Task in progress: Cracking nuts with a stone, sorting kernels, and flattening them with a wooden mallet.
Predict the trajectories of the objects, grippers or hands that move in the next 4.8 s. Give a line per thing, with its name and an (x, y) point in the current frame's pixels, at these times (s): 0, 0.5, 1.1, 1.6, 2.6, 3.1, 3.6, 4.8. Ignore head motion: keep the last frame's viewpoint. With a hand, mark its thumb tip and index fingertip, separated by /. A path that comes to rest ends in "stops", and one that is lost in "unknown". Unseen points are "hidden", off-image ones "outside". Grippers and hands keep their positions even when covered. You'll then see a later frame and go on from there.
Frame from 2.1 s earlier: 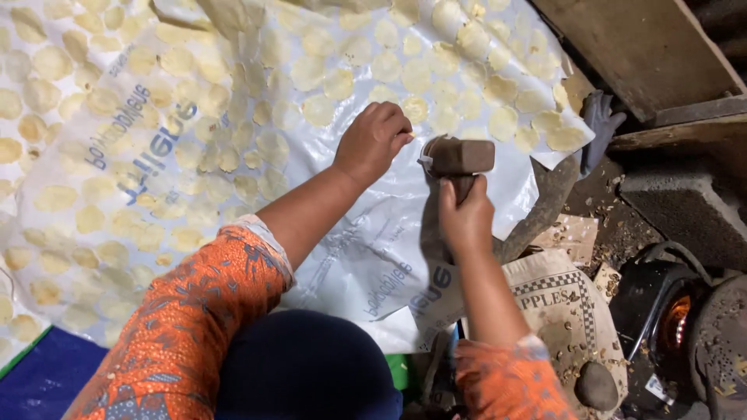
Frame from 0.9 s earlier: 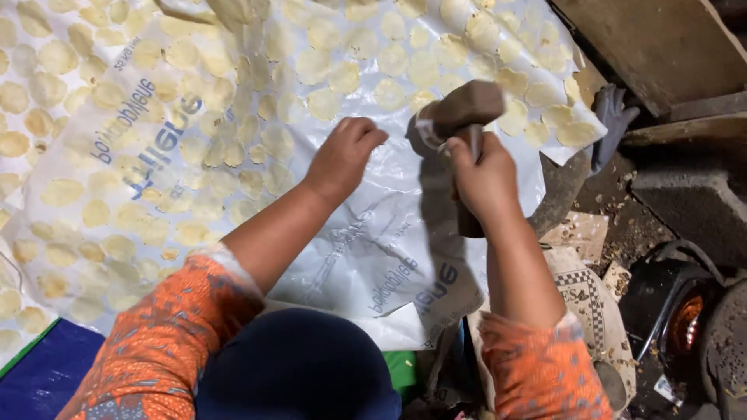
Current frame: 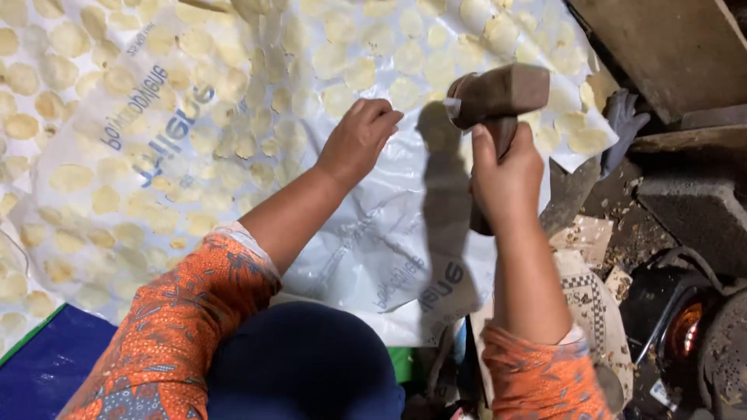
brown mallet with wooden handle: (496, 119) (539, 93) (482, 110) (430, 136) (452, 111) stops
perforated metal spatula with wooden handle: hidden hidden hidden hidden (737, 392) (737, 392) (673, 338) outside
left hand: (393, 128)/(399, 116) (404, 118)/(422, 85) (388, 123)/(404, 106) (364, 99)/(379, 79) (361, 100)/(378, 89) (347, 108)/(371, 87) unknown
right hand: (471, 135)/(493, 144) (499, 117)/(513, 125) (459, 129)/(473, 142) (414, 151)/(439, 153) (454, 155)/(443, 155) (605, 316)/(613, 316) (621, 346)/(605, 343) (634, 364)/(631, 358)

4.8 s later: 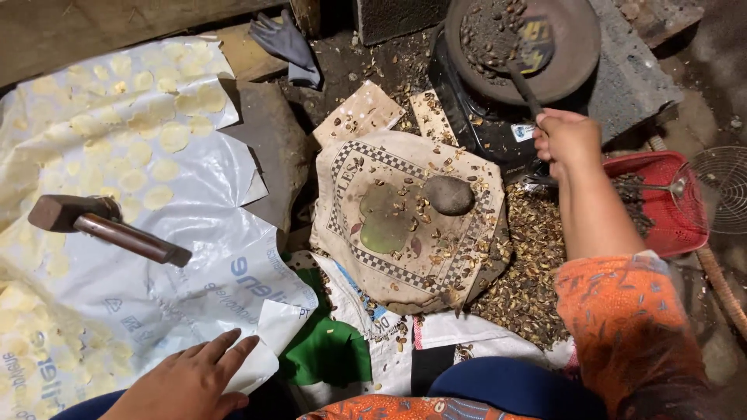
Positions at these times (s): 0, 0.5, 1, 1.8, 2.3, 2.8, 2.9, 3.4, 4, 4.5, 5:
perforated metal spatula with wooden handle: (515, 70) (568, 32) (523, 70) (524, 62) (520, 66) (549, 65) (559, 70) (512, 80) (515, 74) (526, 73) (563, 73)
left hand: (240, 401)/(248, 336) (239, 396)/(243, 338) (237, 394)/(241, 334) (233, 390)/(237, 331) (230, 393)/(236, 332) (227, 396)/(232, 332) (225, 396)/(230, 332) (229, 391)/(231, 333) (229, 386)/(233, 331) (208, 364)/(230, 334) unknown
right hand: (544, 118)/(541, 115) (585, 117)/(594, 98) (549, 122)/(548, 123) (543, 122)/(546, 119) (539, 124)/(541, 121) (570, 128)/(573, 124) (579, 131)/(584, 126) (548, 133)/(548, 130) (543, 129)/(545, 125) (545, 123)/(538, 123) (608, 187)/(603, 194)

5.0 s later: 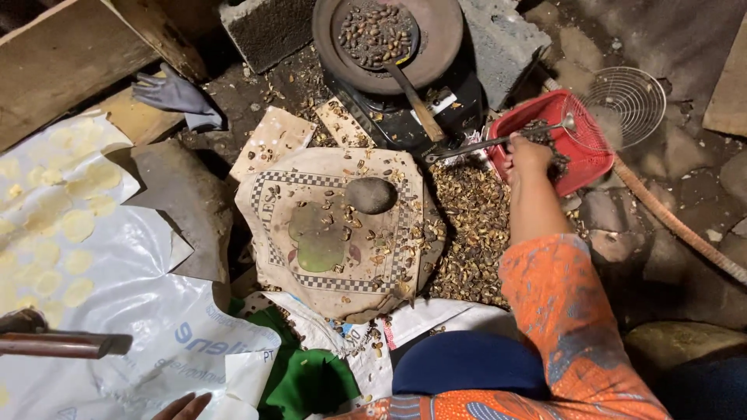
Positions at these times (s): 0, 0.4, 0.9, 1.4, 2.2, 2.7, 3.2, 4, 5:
perforated metal spatula with wooden handle: (391, 68) (391, 68) (391, 68) (390, 53) (412, 50) (423, 21) (560, 108) (562, 122) (562, 122)
wire skimmer with long metal handle: (567, 123) (604, 102) (459, 81) (282, 44) (367, 71) (365, 76) (366, 77) (366, 77) (402, 74)
right hand: (518, 134)/(517, 141) (581, 107)/(586, 108) (455, 78)/(457, 71) (427, 90)/(420, 87) (449, 109)/(451, 95) (456, 106)/(459, 72) (540, 177)/(547, 162) (435, 236)/(437, 224) (473, 137)/(467, 126)

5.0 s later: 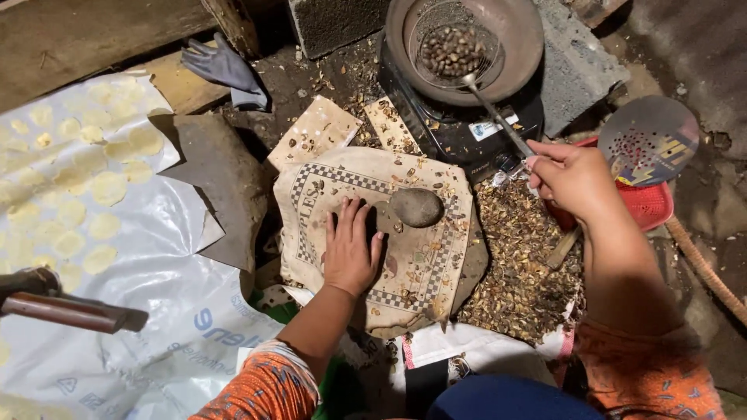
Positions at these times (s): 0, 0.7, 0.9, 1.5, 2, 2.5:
wire skimmer with long metal handle: (470, 82) (479, 62) (471, 64) (467, 87) stops
left hand: (380, 234)/(367, 206) (379, 233)/(365, 206) (379, 233)/(365, 205) (347, 225)/(328, 195) (342, 219)/(326, 191) (348, 195)/(375, 186)
right hand: (534, 163)/(529, 149) (540, 155)/(534, 138) (536, 158)/(529, 142) (457, 61)/(471, 59) (438, 64)/(446, 61) (407, 164)/(393, 156)

